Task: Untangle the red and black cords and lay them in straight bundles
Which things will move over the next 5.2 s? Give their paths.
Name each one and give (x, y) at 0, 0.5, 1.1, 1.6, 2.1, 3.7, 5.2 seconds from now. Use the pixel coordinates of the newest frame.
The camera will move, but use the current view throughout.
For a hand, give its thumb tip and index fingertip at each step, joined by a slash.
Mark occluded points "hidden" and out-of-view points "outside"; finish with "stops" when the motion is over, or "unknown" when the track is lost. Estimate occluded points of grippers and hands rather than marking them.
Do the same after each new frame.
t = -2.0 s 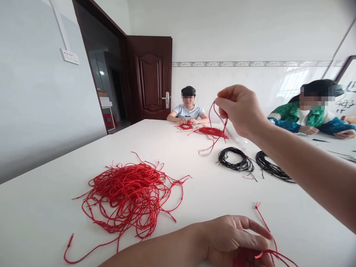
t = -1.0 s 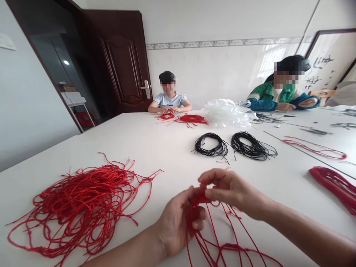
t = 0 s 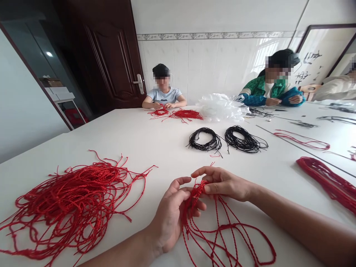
bundle of red cords: (194, 208) (190, 206) (196, 207) (195, 210) (192, 216) (180, 226) (190, 228)
single red cord: hidden hidden hidden hidden hidden (63, 167) (161, 96)
left hand: (189, 191)/(190, 181) (189, 188)/(189, 180) (197, 194)/(196, 184) (198, 194)/(199, 185) (201, 194)/(203, 203) (173, 216)/(184, 217) (194, 207)/(199, 213)
right hand: (205, 189)/(194, 178) (203, 194)/(196, 193) (204, 207)/(195, 192) (205, 204)/(197, 194) (202, 197)/(201, 194) (71, 153)/(78, 154) (172, 65)/(173, 70)

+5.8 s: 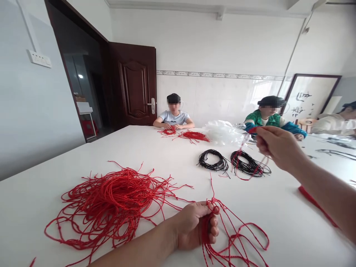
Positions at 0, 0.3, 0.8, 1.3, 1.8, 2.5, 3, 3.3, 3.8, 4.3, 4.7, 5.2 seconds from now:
bundle of red cords: (208, 226) (209, 223) (212, 220) (210, 220) (211, 220) (214, 230) (210, 238) (209, 234) (209, 233) (208, 235) (209, 227) (207, 226)
single red cord: (251, 152) (261, 210) (219, 214) hidden hidden hidden hidden hidden hidden hidden hidden hidden
single red cord: hidden hidden hidden hidden hidden hidden hidden (144, 148) (150, 129) (140, 181) (135, 124) (171, 116)
left hand: (214, 208)/(216, 213) (213, 205)/(217, 209) (218, 206)/(221, 214) (214, 205)/(220, 216) (212, 200)/(221, 213) (221, 209)/(223, 219) (218, 214)/(218, 219) (215, 212)/(218, 220) (213, 209)/(217, 219) (216, 217)/(218, 223) (215, 212)/(217, 218) (214, 211)/(217, 218)
right hand: (254, 131)/(257, 136) (254, 195)/(255, 205) (220, 208)/(220, 217) (221, 205)/(221, 214) (221, 203)/(220, 211) (231, 190)/(227, 195) (154, 178)/(162, 187) (149, 129)/(147, 136) (152, 102)/(149, 104) (137, 171)/(139, 172) (137, 103)/(131, 101) (170, 113)/(166, 110)

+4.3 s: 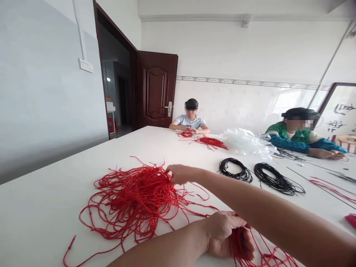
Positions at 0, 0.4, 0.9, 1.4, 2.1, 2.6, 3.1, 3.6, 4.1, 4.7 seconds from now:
bundle of red cords: (239, 242) (240, 234) (238, 232) (239, 232) (234, 216) (241, 217) (252, 222) (253, 223) (249, 222) (248, 221)
single red cord: (168, 177) (171, 123) (204, 118) (236, 132) (259, 209) (265, 215) hidden hidden hidden hidden
left hand: (247, 225)/(251, 232) (246, 220)/(251, 227) (246, 219)/(250, 227) (242, 214)/(248, 223) (230, 198)/(237, 201) (236, 196)/(246, 201) (248, 205)/(252, 202) (250, 208)/(253, 204) (241, 200)/(252, 204) (248, 205)/(259, 207)
right hand: (167, 167)/(167, 169) (175, 105)/(171, 103) (203, 115)/(199, 113) (235, 109)/(235, 106) (257, 210)/(245, 198) (262, 204)/(255, 202) (258, 207)/(253, 202) (257, 207)/(252, 201) (257, 212)/(251, 200) (252, 217)/(245, 197)

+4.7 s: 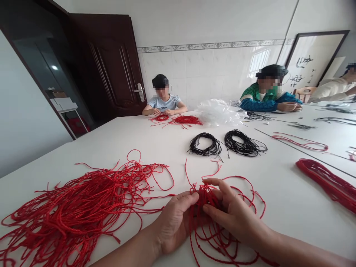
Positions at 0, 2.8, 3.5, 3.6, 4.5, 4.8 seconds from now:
left hand: (199, 195)/(211, 192) (205, 204)/(209, 219) (195, 191)/(205, 187) (196, 192)/(203, 186) (194, 190)/(205, 187) (193, 188)/(204, 198)

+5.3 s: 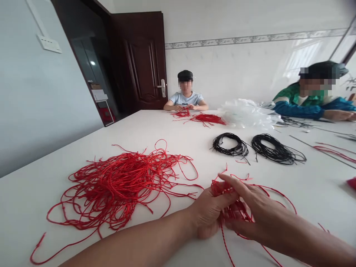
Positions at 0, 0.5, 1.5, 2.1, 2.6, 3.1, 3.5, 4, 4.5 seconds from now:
bundle of red cords: (233, 208) (228, 216) (227, 218) (230, 217) (229, 217) (228, 214) (225, 211) (223, 206) (225, 209)
single red cord: hidden (175, 163) (182, 106) (177, 84) (184, 99) (204, 107) (234, 118) (249, 187) (246, 192)
left hand: (239, 190)/(246, 191) (230, 200)/(234, 207) (228, 195)/(237, 206) (230, 200)/(239, 208) (232, 198)/(239, 206) (231, 196)/(239, 205) (225, 191)/(232, 198) (217, 181)/(227, 189) (224, 187)/(234, 193)
right hand: (231, 219)/(220, 177) (173, 155)/(174, 159) (186, 57)/(182, 58) (175, 53)/(174, 52) (184, 72)/(182, 64) (196, 67)/(197, 58) (239, 96)/(244, 92) (249, 176)/(243, 179) (246, 192)/(243, 192)

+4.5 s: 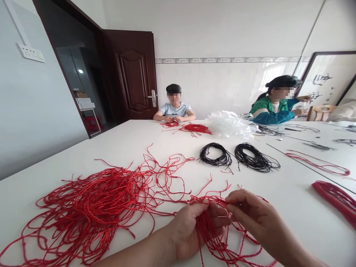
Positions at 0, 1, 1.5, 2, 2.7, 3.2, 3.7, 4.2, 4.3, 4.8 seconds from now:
bundle of red cords: (210, 227) (220, 258) (215, 249) (218, 257) (217, 241) (215, 238) (211, 233) (207, 230) (212, 235) (214, 238)
single red cord: hidden (168, 179) (160, 175) (175, 122) (187, 112) (202, 124) (228, 208) hidden hidden hidden
single red cord: hidden hidden hidden hidden hidden (184, 170) (184, 170) (184, 170) (184, 170) (187, 162)
left hand: (210, 203)/(219, 208) (230, 246)/(238, 246) (226, 244)/(238, 251) (225, 239)/(232, 246) (220, 229)/(233, 241) (220, 224)/(231, 234) (214, 212)/(219, 212) (219, 217)/(220, 216) (220, 219)/(223, 219) (220, 221)/(227, 223)
right hand: (229, 207)/(227, 207) (188, 187)/(184, 189) (152, 164)/(154, 163) (176, 107)/(177, 104) (188, 99)/(188, 91) (207, 101)/(207, 97) (227, 199)/(225, 201) (218, 231)/(216, 245) (209, 206)/(208, 215) (184, 153)/(184, 156)

